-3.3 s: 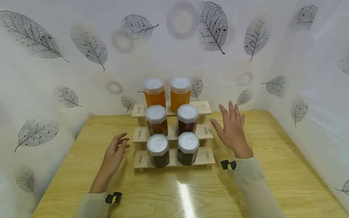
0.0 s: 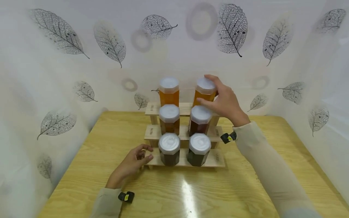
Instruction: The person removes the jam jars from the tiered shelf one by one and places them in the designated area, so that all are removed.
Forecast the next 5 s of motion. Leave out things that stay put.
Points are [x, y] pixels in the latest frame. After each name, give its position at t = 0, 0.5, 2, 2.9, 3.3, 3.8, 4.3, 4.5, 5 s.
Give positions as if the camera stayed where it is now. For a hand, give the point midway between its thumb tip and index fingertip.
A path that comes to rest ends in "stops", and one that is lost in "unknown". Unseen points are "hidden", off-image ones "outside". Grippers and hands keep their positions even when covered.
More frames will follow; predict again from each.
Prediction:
yellow-orange jam jar with white lid: [204, 94] [221, 96] [247, 117] [246, 124] [244, 125] [243, 125] [242, 126] [242, 126] [240, 127]
right hand: [201, 88] [219, 87] [248, 109] [247, 117] [246, 118] [245, 119] [246, 120] [245, 120] [252, 112]

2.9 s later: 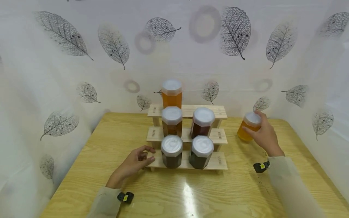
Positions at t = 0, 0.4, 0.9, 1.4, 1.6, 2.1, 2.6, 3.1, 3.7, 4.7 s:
right hand: [250, 119] [249, 121] [248, 121] [248, 123] [248, 123] [255, 114] [244, 105] [227, 93] [205, 88] [190, 86]

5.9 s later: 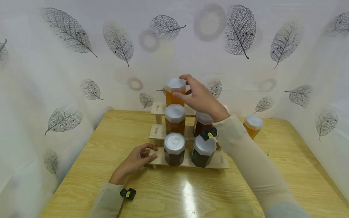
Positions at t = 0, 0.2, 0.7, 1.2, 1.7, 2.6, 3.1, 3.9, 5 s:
orange jam jar with white lid: [175, 94] [175, 94] [175, 93] [175, 93] [182, 89] [206, 88] [220, 89] [238, 92] [241, 100]
right hand: [175, 86] [173, 85] [170, 86] [170, 86] [177, 80] [203, 78] [219, 78] [238, 80] [243, 89]

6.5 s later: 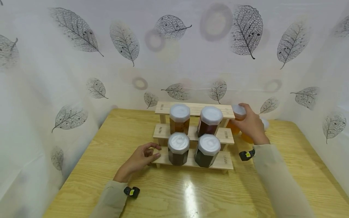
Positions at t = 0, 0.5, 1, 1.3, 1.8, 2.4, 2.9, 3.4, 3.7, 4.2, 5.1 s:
right hand: [236, 112] [239, 112] [239, 114] [240, 115] [240, 116] [241, 117] [244, 117] [245, 115] [228, 116] [215, 117] [208, 116]

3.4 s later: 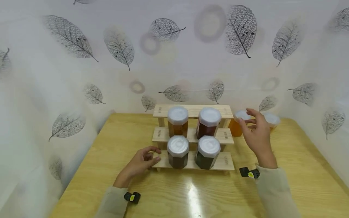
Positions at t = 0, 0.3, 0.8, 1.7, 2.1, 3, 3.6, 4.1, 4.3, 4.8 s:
dark red jam jar with white lid: [208, 122] [208, 122] [208, 122] [209, 122] [218, 122] [254, 128] [261, 136] [266, 142] [268, 143] [268, 145]
right hand: [243, 115] [225, 116] [212, 118] [205, 117] [215, 115] [254, 121] [262, 130] [267, 135] [269, 136] [270, 137]

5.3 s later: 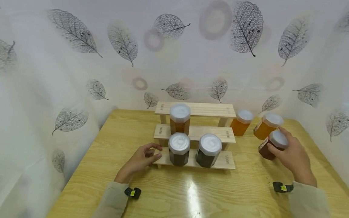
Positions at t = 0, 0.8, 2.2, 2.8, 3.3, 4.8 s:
right hand: [274, 136] [275, 134] [250, 119] [223, 116] [206, 113] [174, 114]

